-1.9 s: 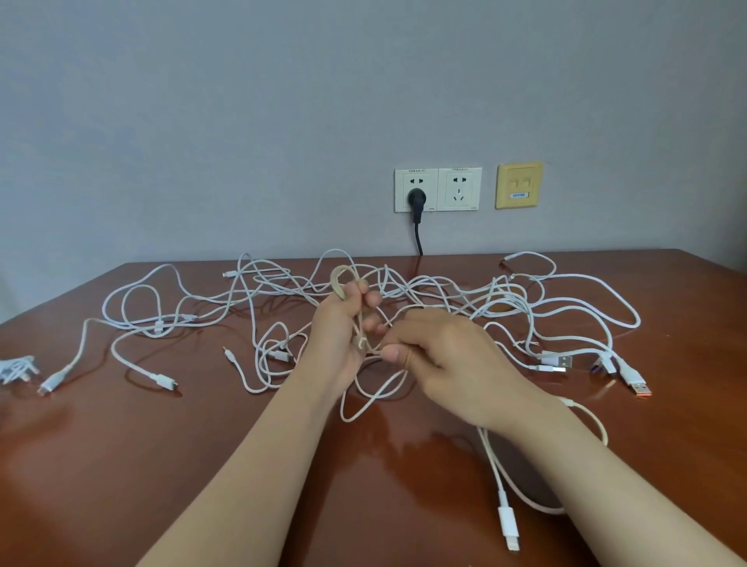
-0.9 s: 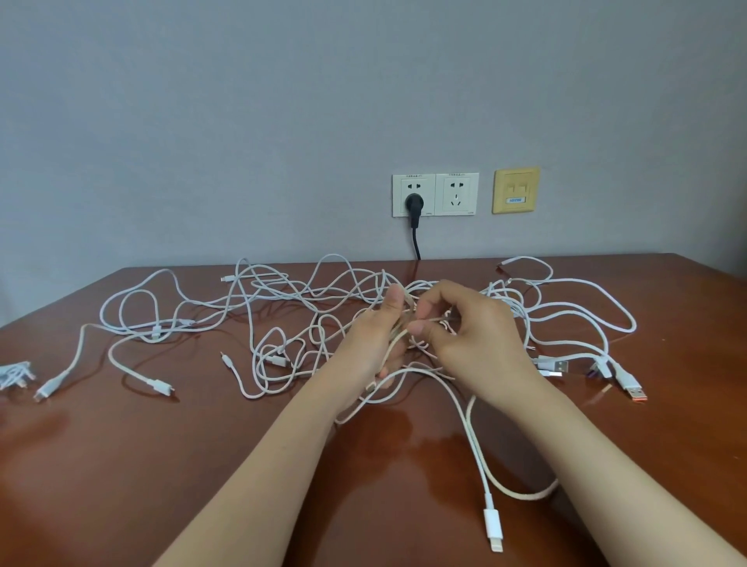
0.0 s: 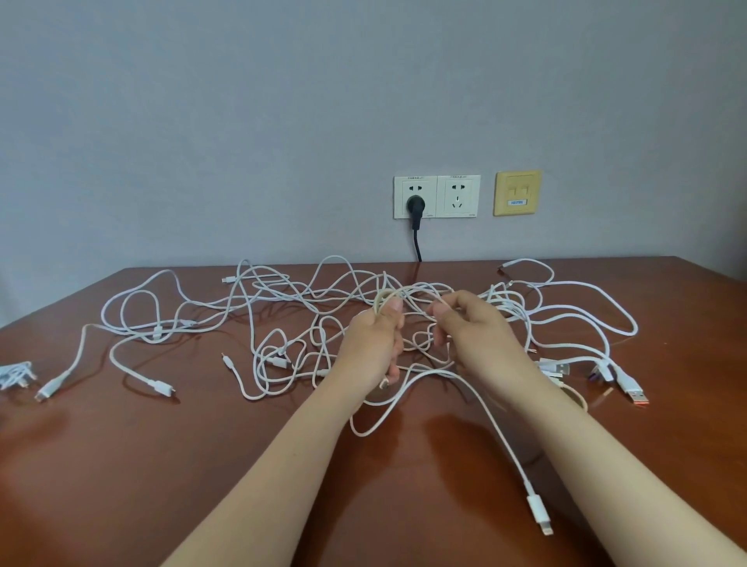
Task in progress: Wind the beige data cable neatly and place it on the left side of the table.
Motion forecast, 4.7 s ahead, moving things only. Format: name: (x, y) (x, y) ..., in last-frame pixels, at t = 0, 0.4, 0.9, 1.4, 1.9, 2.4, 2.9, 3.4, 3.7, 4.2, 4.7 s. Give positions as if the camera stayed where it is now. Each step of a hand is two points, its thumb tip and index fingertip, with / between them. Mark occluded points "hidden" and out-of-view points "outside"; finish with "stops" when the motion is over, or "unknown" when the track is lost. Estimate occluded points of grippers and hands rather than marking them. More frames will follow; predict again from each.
beige data cable: (391, 306) (403, 305) (405, 308) (402, 312) (404, 314) (410, 313) (406, 313) (383, 330) (351, 331) (380, 352) (402, 353)
left hand: (398, 293)/(405, 326) (408, 304)/(419, 325) (409, 304)/(424, 326) (406, 311)/(427, 326) (402, 306)/(415, 325) (411, 312)/(418, 317) (405, 306)/(408, 312) (380, 307)/(399, 321) (341, 295)/(356, 304) (383, 295)/(397, 322) (414, 294)/(441, 331)
right hand: (435, 303)/(426, 316) (415, 323)/(419, 356) (412, 322)/(416, 349) (415, 328)/(419, 350) (418, 333)/(422, 357) (416, 331)/(421, 360) (412, 335)/(421, 362) (412, 332)/(415, 348) (418, 330)/(425, 345) (401, 337)/(411, 357) (409, 326)/(417, 327)

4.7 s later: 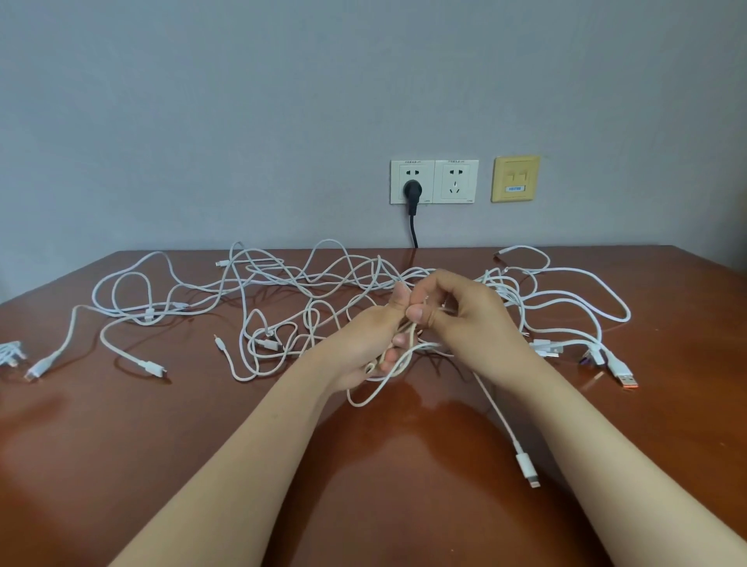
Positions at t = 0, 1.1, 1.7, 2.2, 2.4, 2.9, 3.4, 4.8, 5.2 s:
beige data cable: (394, 336) (377, 323) (414, 332) (444, 345) (428, 329) (428, 326) (438, 330) (381, 276) (406, 306)
left hand: (407, 276)/(433, 314) (384, 278)/(393, 298) (409, 268)/(431, 337) (485, 361)/(436, 383) (463, 340)/(433, 360) (459, 356)/(459, 340) (454, 331)/(458, 353) (367, 283)/(374, 302) (381, 303)/(385, 313)
right hand: (402, 308)/(409, 309) (421, 306)/(419, 299) (411, 303)/(419, 292) (415, 304)/(425, 307) (425, 282)/(448, 324) (426, 274)/(457, 320) (446, 266)/(477, 313) (393, 306)/(396, 316) (390, 317)/(381, 315)

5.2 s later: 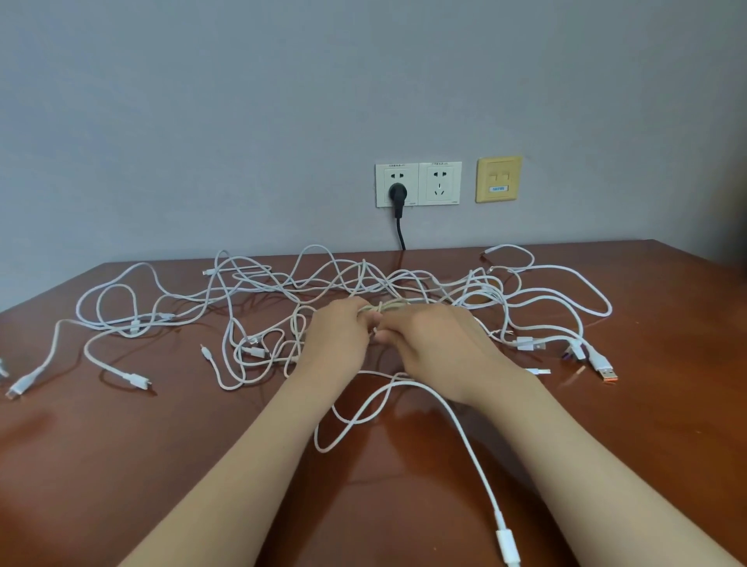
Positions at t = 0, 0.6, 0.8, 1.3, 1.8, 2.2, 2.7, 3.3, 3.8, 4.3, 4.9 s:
beige data cable: (390, 309) (430, 331) (419, 289) (384, 290) (408, 314) (410, 303) (418, 283) (423, 314) (410, 326) (403, 333) (394, 334)
left hand: (366, 307)/(371, 317) (414, 331)/(434, 329) (402, 296)/(408, 314) (367, 288)/(367, 291) (383, 321)/(391, 309) (384, 310)/(399, 299) (396, 314)/(424, 299) (395, 259)/(398, 274) (393, 281)/(403, 285) (397, 289)/(395, 289) (397, 292)/(396, 286)
right hand: (373, 320)/(365, 319) (422, 304)/(424, 306) (425, 301)/(426, 318) (384, 316)/(377, 308) (387, 318)/(397, 318) (401, 283)/(448, 264) (417, 277)/(413, 277) (419, 282)/(406, 275) (395, 293)/(392, 276) (385, 294)/(402, 293) (392, 301)/(405, 305)

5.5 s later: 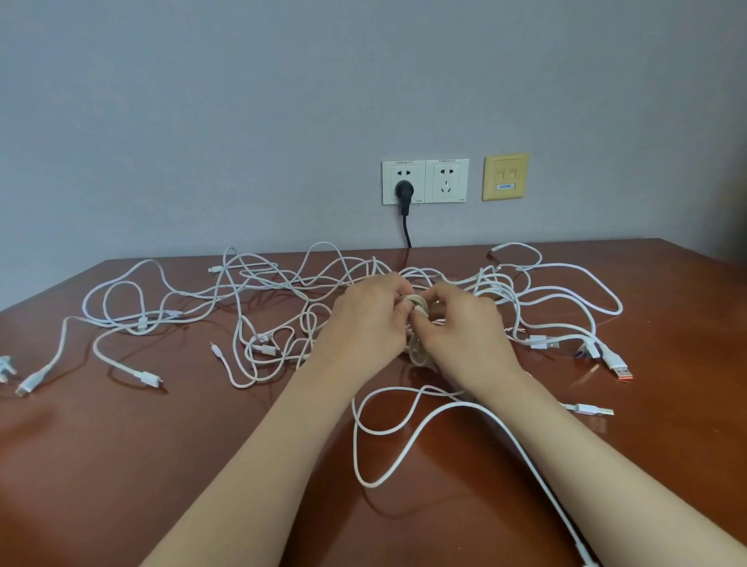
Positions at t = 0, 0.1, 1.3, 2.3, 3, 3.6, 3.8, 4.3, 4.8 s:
beige data cable: (416, 325) (416, 323) (420, 298) (397, 292) (367, 318) (159, 365) (38, 438) outside outside
left hand: (408, 296)/(414, 290) (405, 296)/(414, 290) (412, 283)/(414, 281) (372, 283)/(365, 271) (370, 327)/(367, 287) (138, 387)/(157, 349) (6, 475)/(45, 425) outside (91, 450)/(134, 402)
right hand: (412, 306)/(413, 305) (413, 306)/(414, 301) (410, 296)/(413, 291) (420, 299)/(428, 264) (395, 321)/(392, 288) (163, 374)/(157, 359) (46, 459)/(33, 449) outside (210, 398)/(187, 412)

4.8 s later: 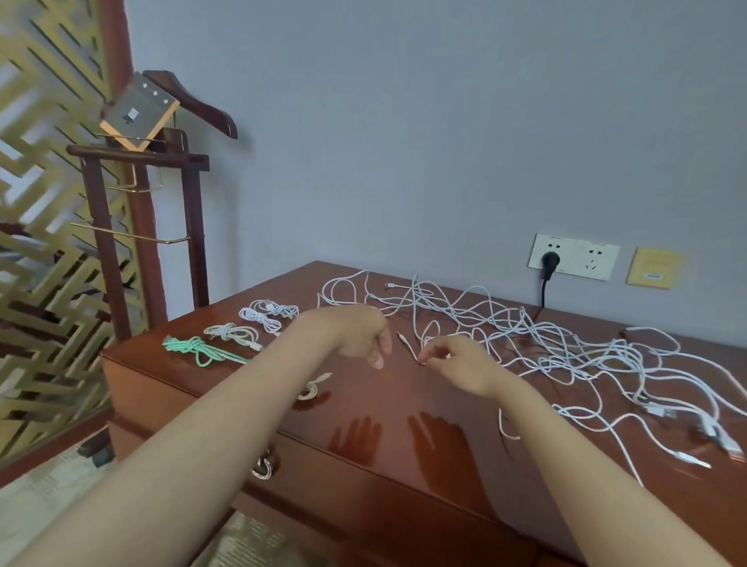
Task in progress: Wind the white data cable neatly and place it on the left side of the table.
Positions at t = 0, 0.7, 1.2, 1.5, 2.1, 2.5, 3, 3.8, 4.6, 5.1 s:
white data cable: (572, 413) (594, 416) (569, 402) (573, 384) (579, 354) (553, 363) (543, 365) (552, 368) (587, 380) (559, 371)
left hand: (382, 362)/(392, 348) (567, 441)/(565, 432) (583, 383)/(585, 396) (577, 363)/(577, 372) (570, 340)/(568, 363) (523, 315)/(537, 326) (517, 316)/(534, 319) (552, 332)/(573, 345) (583, 372)/(577, 390) (549, 342)/(547, 355)
right hand: (427, 360)/(416, 362) (567, 408)/(569, 430) (569, 390)/(580, 422) (574, 368)/(579, 395) (585, 355)/(576, 355) (564, 352)/(571, 369) (538, 372)/(547, 382) (556, 365)/(558, 371) (572, 376)/(583, 369) (580, 355)/(579, 365)

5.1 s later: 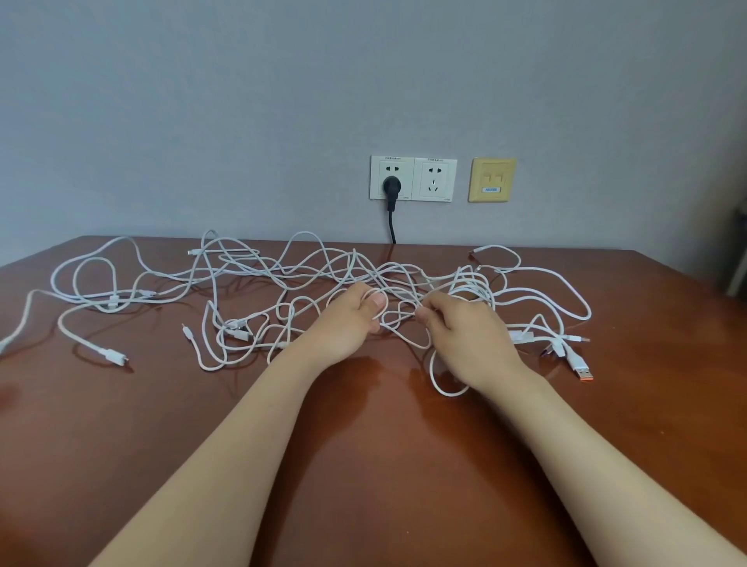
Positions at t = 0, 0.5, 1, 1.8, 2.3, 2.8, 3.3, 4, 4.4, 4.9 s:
white data cable: (394, 327) (393, 326) (400, 307) (401, 292) (382, 309) (349, 320) (369, 343) (418, 325) (406, 323) (417, 331)
left hand: (382, 290)/(381, 307) (383, 302)/(380, 318) (403, 286)/(404, 297) (402, 294)/(415, 302) (374, 278)/(386, 282) (339, 269)/(347, 274) (369, 271)/(382, 290) (452, 315)/(426, 345) (429, 307)/(398, 339) (428, 331)/(419, 352)
right hand: (417, 299)/(419, 311) (410, 315)/(419, 339) (398, 318)/(400, 329) (397, 310)/(394, 313) (395, 312)/(403, 331) (414, 321)/(411, 324) (379, 335)/(376, 344) (409, 352)/(434, 328) (413, 332)/(424, 330) (421, 308)/(427, 317)

